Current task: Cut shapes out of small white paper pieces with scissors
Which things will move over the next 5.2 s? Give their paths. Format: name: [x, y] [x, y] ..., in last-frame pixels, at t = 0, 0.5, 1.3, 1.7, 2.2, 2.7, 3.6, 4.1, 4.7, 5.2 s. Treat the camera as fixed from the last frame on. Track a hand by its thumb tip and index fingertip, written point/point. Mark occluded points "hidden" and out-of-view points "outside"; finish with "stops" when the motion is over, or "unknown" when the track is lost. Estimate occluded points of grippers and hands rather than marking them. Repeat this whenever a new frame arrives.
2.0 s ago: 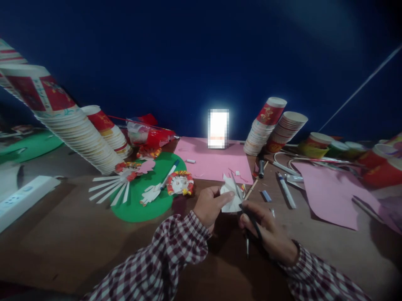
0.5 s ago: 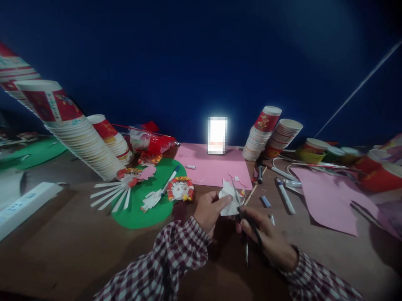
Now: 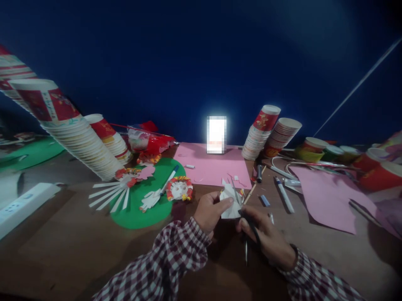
white paper cutout with red back: [230, 202] [230, 203] [224, 196] [222, 193] [223, 194] [221, 196] [225, 194] [241, 201] [235, 196] [243, 203]
black-handled scissors: [242, 212] [242, 212] [239, 212] [239, 211] [239, 210] [238, 210] [243, 204] [261, 199] [265, 197] [268, 201]
left hand: [237, 199]/[236, 199] [237, 199]/[237, 200] [230, 191]/[229, 194] [229, 188]/[226, 192] [229, 191]/[226, 191] [226, 194]/[222, 187] [231, 200]/[231, 193] [243, 211]/[239, 196] [239, 201]/[233, 187] [249, 208]/[239, 196]
right hand: [238, 219]/[237, 223] [239, 219]/[237, 224] [237, 223]/[229, 215] [237, 223]/[228, 212] [237, 224]/[228, 212] [237, 221]/[229, 211] [240, 215]/[232, 207] [255, 200]/[248, 192] [257, 199]/[251, 191] [262, 202]/[252, 193]

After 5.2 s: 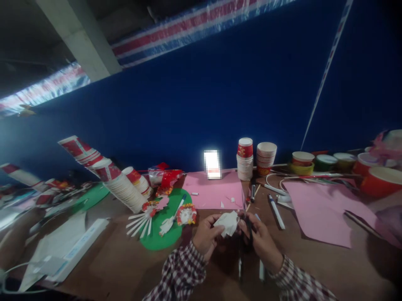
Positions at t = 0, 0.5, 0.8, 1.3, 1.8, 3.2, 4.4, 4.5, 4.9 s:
white paper cutout with red back: [227, 223] [226, 240] [226, 239] [224, 230] [223, 226] [226, 222] [227, 214] [224, 213] [218, 209]
black-handled scissors: [246, 220] [246, 222] [241, 225] [239, 225] [239, 223] [242, 221] [241, 216] [240, 217] [235, 220]
left hand: [228, 227]/[225, 217] [228, 243]/[224, 227] [225, 240]/[221, 227] [226, 230]/[224, 220] [221, 223]/[214, 223] [224, 219]/[226, 218] [226, 216]/[229, 213] [222, 213]/[224, 212] [217, 211]/[218, 208]
right hand: [239, 221]/[236, 214] [237, 227]/[236, 217] [233, 234]/[233, 223] [231, 237]/[231, 223] [233, 230]/[232, 221] [234, 226]/[235, 218] [234, 222]/[234, 213] [233, 224]/[233, 215] [228, 231]/[228, 219]

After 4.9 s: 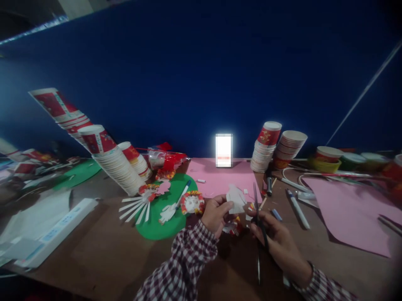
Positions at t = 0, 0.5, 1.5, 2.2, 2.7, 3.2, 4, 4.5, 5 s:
white paper cutout with red back: [236, 200] [236, 201] [222, 199] [239, 202] [248, 210] [251, 210] [254, 208] [255, 208] [242, 197]
black-handled scissors: [258, 215] [257, 216] [256, 216] [257, 217] [268, 217] [271, 214] [276, 213] [276, 214] [265, 215]
left hand: [236, 202]/[234, 199] [236, 204]/[234, 199] [223, 196]/[228, 186] [236, 205]/[234, 195] [249, 216]/[245, 206] [253, 218]/[248, 209] [254, 220]/[246, 216] [254, 219]/[246, 216] [241, 205]/[236, 208]
right hand: [249, 227]/[247, 213] [249, 228]/[247, 213] [248, 230]/[247, 216] [250, 228]/[247, 215] [258, 221]/[257, 209] [261, 217]/[261, 206] [263, 216]/[264, 206] [263, 217]/[264, 206] [256, 223]/[254, 210]

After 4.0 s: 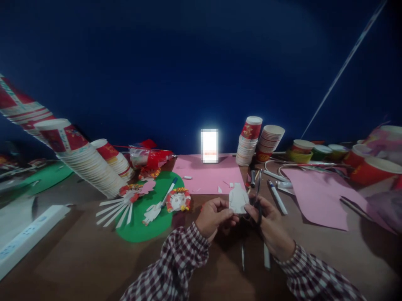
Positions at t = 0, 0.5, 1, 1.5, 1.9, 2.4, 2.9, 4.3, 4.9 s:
white paper cutout with red back: [238, 199] [239, 199] [226, 190] [217, 179] [236, 205] [237, 213] [236, 200] [220, 195] [220, 196]
black-handled scissors: [258, 202] [257, 203] [248, 204] [238, 208] [264, 199] [256, 204] [258, 201] [235, 213] [236, 212]
left hand: [237, 210]/[231, 208] [237, 209]/[231, 208] [225, 197]/[221, 200] [214, 189]/[212, 192] [228, 205]/[222, 204] [233, 203]/[229, 203] [247, 205]/[243, 201] [226, 198]/[220, 193] [228, 198]/[223, 194]
right hand: [246, 206]/[248, 196] [246, 207]/[247, 196] [240, 213]/[238, 201] [234, 224]/[231, 209] [252, 202]/[251, 191] [245, 212]/[245, 197] [248, 208]/[248, 194] [234, 224]/[226, 212] [234, 224]/[227, 212]

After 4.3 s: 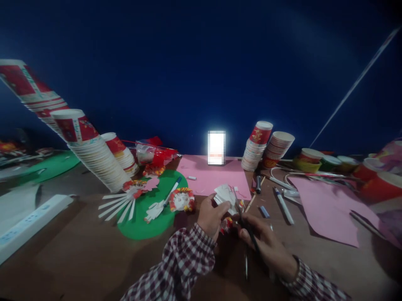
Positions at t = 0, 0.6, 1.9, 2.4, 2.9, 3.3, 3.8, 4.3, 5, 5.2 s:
white paper cutout with red back: [225, 198] [226, 199] [224, 197] [225, 196] [225, 196] [229, 196] [241, 213] [240, 216] [236, 217] [236, 216]
black-handled scissors: [241, 217] [242, 217] [244, 214] [244, 214] [247, 212] [247, 212] [264, 211] [261, 211] [252, 216] [251, 216]
left hand: [233, 201]/[226, 196] [234, 202]/[229, 197] [232, 200]/[229, 198] [232, 202]/[229, 197] [231, 200]/[227, 194] [231, 199]/[227, 194] [239, 208]/[236, 209] stops
right hand: [239, 229]/[231, 216] [240, 229]/[232, 216] [242, 227]/[234, 217] [242, 227]/[234, 217] [247, 220]/[237, 216] [247, 220]/[238, 215] [251, 214]/[251, 201] [247, 218]/[250, 201] [246, 223]/[251, 195] [245, 225]/[251, 196]

